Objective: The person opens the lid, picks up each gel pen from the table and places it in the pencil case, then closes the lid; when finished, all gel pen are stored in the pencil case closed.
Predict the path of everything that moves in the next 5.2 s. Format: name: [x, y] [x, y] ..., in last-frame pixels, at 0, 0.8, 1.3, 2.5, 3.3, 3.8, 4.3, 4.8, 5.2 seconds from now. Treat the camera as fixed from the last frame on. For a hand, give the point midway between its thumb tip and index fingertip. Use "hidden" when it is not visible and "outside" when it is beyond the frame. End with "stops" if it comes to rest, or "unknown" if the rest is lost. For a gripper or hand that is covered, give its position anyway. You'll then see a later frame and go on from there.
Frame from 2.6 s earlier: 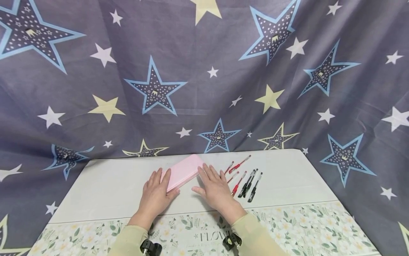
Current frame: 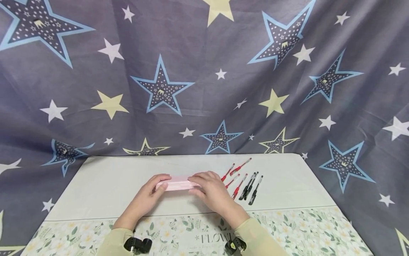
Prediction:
right hand: [185, 183] [182, 183] [185, 184] [184, 185] [193, 182] [195, 185] [195, 184] [200, 182] [203, 182]

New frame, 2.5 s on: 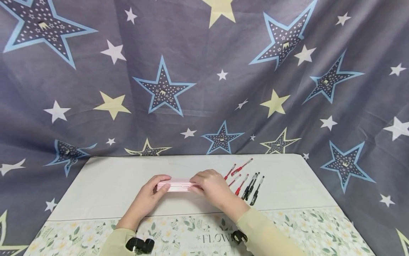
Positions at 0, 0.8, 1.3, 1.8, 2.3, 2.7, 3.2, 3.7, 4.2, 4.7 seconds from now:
left hand: [167, 180] [171, 183] [172, 187] [171, 184] [169, 180] [166, 174] [161, 167] [157, 164] stops
right hand: [185, 185] [194, 182] [196, 185] [197, 184] [202, 182] [204, 182] [204, 183] [204, 183] [201, 186] [200, 188]

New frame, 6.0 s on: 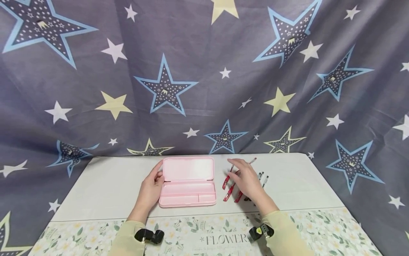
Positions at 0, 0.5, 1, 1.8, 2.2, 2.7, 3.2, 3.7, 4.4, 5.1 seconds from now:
red gel pen: [228, 176] [228, 176] [227, 176] [227, 176] [228, 178] [230, 176] [225, 173] [204, 180] [187, 187] [186, 188]
right hand: [224, 166] [228, 164] [226, 167] [227, 174] [229, 175] [233, 175] [227, 173] [208, 180] [189, 185] [188, 186]

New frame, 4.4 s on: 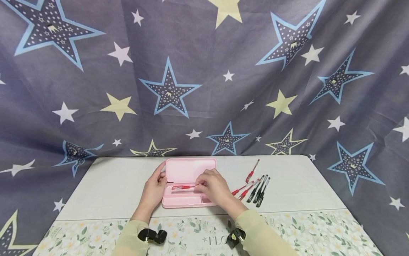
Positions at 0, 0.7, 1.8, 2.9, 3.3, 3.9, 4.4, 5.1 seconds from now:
right hand: [192, 186] [191, 187] [195, 183] [239, 164] [247, 164] [251, 167] [249, 168] [249, 171]

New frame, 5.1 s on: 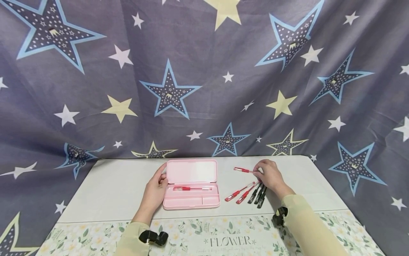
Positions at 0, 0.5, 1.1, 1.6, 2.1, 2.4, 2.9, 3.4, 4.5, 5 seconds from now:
red gel pen: [249, 171] [245, 167] [229, 170] [211, 177] [197, 185] [193, 187] [191, 192] stops
right hand: [250, 172] [247, 169] [230, 171] [213, 178] [200, 184] [195, 187] [193, 190] [193, 191] [193, 189] [203, 180]

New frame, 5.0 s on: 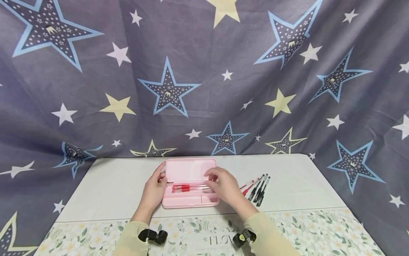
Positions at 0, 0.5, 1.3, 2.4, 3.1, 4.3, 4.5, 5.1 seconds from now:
red gel pen: [243, 186] [243, 186] [243, 186] [245, 186] [247, 190] [244, 177] [243, 176] [227, 177]
right hand: [202, 179] [221, 175] [239, 178] [239, 186] [241, 188] [241, 178] [240, 176] [226, 176]

